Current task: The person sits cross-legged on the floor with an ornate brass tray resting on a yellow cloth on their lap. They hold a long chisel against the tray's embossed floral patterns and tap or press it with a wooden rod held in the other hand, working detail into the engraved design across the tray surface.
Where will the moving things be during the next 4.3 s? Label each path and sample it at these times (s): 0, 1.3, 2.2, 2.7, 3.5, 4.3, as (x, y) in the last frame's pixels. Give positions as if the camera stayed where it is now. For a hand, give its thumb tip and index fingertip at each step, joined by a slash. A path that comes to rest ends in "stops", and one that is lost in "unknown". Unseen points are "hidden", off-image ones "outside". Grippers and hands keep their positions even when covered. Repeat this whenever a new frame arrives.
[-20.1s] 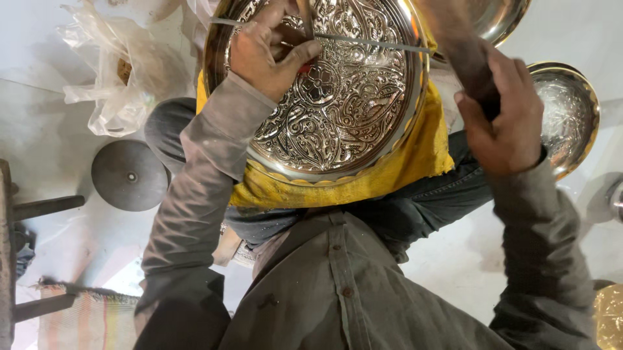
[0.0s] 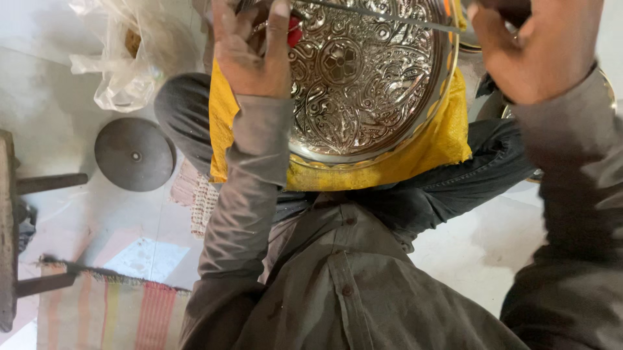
flat wooden rod: (501, 10) (468, 87) (469, 88) (442, 85) (485, 94) (435, 81)
left hand: (279, 9)/outside (364, 60)/(393, 44) (365, 62)/(393, 53) (355, 56)/(393, 54) (365, 67)/(384, 47) (366, 71)/(380, 47)
right hand: (492, 22)/(496, 13) (440, 155)/(479, 119) (428, 161)/(471, 129) (426, 170)/(461, 127) (442, 161)/(496, 124) (431, 175)/(456, 125)

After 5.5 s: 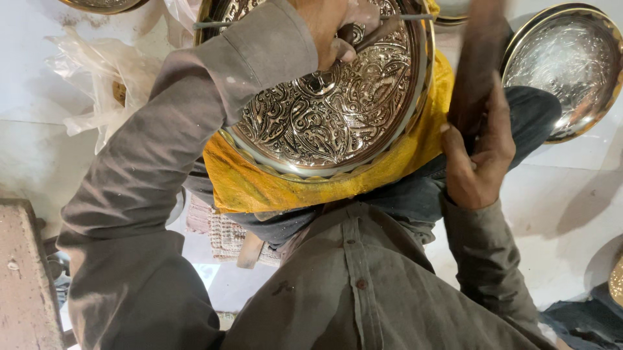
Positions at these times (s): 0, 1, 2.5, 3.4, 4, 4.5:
flat wooden rod: (479, 56) (476, 54) (465, 48) (446, 38) (437, 40) (427, 35)
metal chisel: (375, 36) (374, 34) (373, 28) (370, 26) stops
left hand: (355, 57)/(358, 32) (357, 55)/(367, 25) (359, 50)/(369, 21) (357, 46)/(360, 30) (353, 46)/(363, 31) (351, 49)/(354, 28)
right hand: (453, 130)/(489, 73) (451, 125)/(492, 73) (458, 117)/(488, 64) (447, 103)/(475, 45) (452, 110)/(463, 54) (450, 103)/(458, 45)

